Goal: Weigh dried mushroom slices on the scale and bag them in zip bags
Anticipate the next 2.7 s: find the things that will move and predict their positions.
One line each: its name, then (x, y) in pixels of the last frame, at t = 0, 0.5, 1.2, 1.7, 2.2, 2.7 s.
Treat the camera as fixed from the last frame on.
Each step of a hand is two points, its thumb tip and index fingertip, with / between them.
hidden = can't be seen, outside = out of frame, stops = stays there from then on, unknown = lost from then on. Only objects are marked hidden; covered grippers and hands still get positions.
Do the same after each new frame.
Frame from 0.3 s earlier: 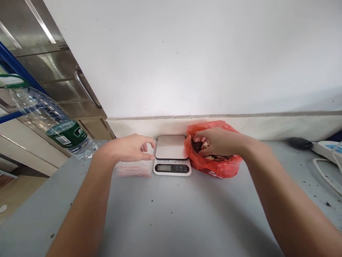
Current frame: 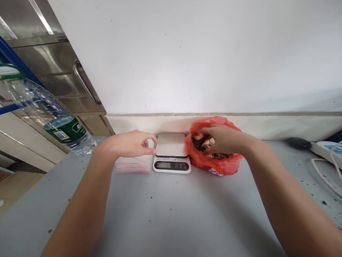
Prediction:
bunch of cream and brown mushroom slices: hidden (212, 141) (213, 139) (219, 128) (210, 131) (173, 136)
left hand: (156, 150)/(155, 146) (154, 152)/(155, 146) (157, 153)/(157, 143) (158, 152)/(159, 142) (159, 152)/(160, 143) (151, 150)/(153, 139)
right hand: (209, 152)/(201, 143) (212, 149)/(210, 146) (218, 148)/(210, 145) (215, 139)/(212, 131) (210, 140)/(204, 135) (175, 147)/(168, 141)

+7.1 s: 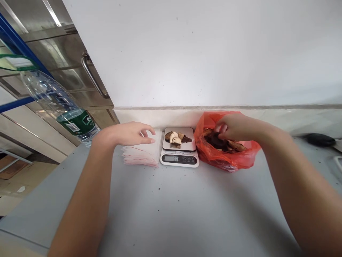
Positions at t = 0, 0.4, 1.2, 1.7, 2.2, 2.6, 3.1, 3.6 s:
flat tan and brown mushroom slice: (215, 136) (215, 134) (191, 127) (217, 133) hidden hidden hidden hidden
curled brown mushroom slice: hidden hidden hidden hidden (219, 134) (222, 128) (186, 136) (184, 140)
left hand: (154, 141)/(152, 135) (151, 142)/(150, 135) (154, 142)/(154, 133) (156, 144)/(156, 134) (156, 144)/(158, 134) stops
right hand: (225, 138)/(228, 133) (223, 133)/(223, 134) (193, 126)/(192, 126) (219, 138)/(230, 134) (227, 137)/(229, 131) (229, 133)/(230, 135) (191, 138)/(191, 144) (187, 138)/(183, 143)

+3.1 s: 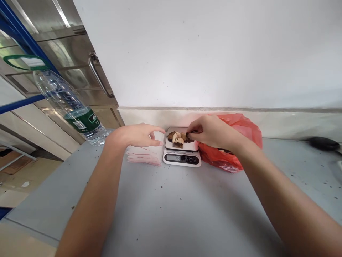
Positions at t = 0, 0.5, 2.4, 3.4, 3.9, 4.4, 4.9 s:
clear zip bag: hidden hidden (146, 143) (153, 130) (168, 131) (149, 140) (153, 142)
curled brown mushroom slice: (189, 136) (187, 140) (188, 145) (188, 145) (188, 145) (187, 143) (186, 140)
left hand: (161, 145)/(163, 133) (161, 144)/(163, 132) (142, 152)/(148, 148) (158, 123)/(159, 122) (176, 151)/(179, 103) (156, 148)/(155, 128) (160, 151)/(162, 132)
right hand: (194, 138)/(194, 144) (190, 138)/(186, 143) (235, 129)/(227, 133) (165, 132)/(165, 142) (169, 133)/(174, 132) (172, 142)/(178, 137) (192, 143)/(185, 148)

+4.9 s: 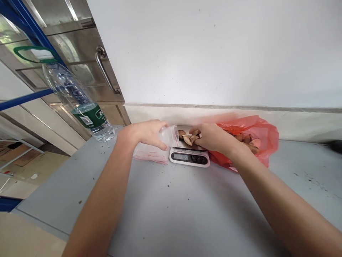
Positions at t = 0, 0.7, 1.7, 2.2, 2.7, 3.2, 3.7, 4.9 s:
clear zip bag: (159, 140) (166, 140) (160, 138) (157, 137) (168, 139) (190, 141) (202, 139) (206, 127)
bunch of cream and brown mushroom slices: (186, 138) (191, 131) (159, 140) (146, 144) (162, 149) hidden hidden hidden
curled brown mushroom slice: (195, 138) (194, 129) hidden hidden hidden hidden hidden hidden
left hand: (168, 149)/(169, 130) (182, 149)/(173, 129) unknown
right hand: (201, 142)/(194, 147) (196, 134)/(188, 137) (187, 124)/(180, 122) (191, 142)/(184, 143) (198, 126)/(193, 120) (224, 120)/(221, 126) (222, 114)/(224, 119) (234, 115)/(236, 126)

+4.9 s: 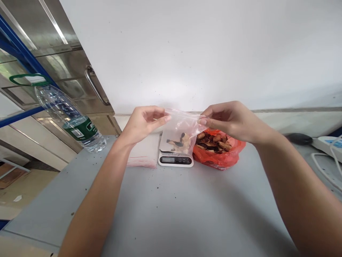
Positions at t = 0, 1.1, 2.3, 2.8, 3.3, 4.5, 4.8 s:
clear zip bag: (180, 133) (181, 133) (184, 143) (185, 142) (187, 141) (184, 147) (182, 143)
bunch of cream and brown mushroom slices: (180, 144) (180, 141) (183, 151) (183, 152) (185, 151) (182, 157) (180, 153)
left hand: (179, 120)/(168, 120) (175, 118)/(170, 122) (183, 129)/(183, 134) (181, 127)/(183, 130) (181, 128)/(184, 131) (185, 129)/(184, 135) (181, 127)/(184, 132)
right hand: (194, 123)/(204, 130) (195, 131)/(212, 132) (192, 135)/(206, 140) (191, 134)/(206, 137) (192, 134)/(207, 137) (187, 136)/(205, 143) (189, 134)/(201, 141)

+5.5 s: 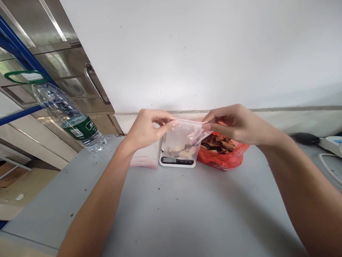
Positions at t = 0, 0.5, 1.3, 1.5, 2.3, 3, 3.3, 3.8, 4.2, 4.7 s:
clear zip bag: (184, 141) (191, 149) outside (264, 152) (262, 158) stops
bunch of cream and brown mushroom slices: (183, 152) (186, 160) (303, 106) (257, 140) (259, 145) stops
dark mushroom slice with pale end: hidden hidden hidden hidden hidden hidden hidden (228, 138) (192, 134) (173, 140)
left hand: (179, 122)/(178, 127) (205, 131)/(208, 136) (244, 162)/(241, 156) (233, 159)/(234, 156) (215, 160)/(215, 166) (216, 159)/(218, 166) (210, 151)/(214, 160) (205, 148)/(206, 153) (163, 135)/(163, 135) (157, 145)/(159, 138)
right hand: (198, 129)/(206, 134) (198, 152)/(203, 157) (337, 115)/(310, 106) (260, 164)/(242, 147) (254, 128)/(243, 119) (218, 150)/(211, 146) (219, 152)/(215, 153) (228, 140)/(230, 144) (192, 133)/(190, 137) (176, 142)/(173, 142)

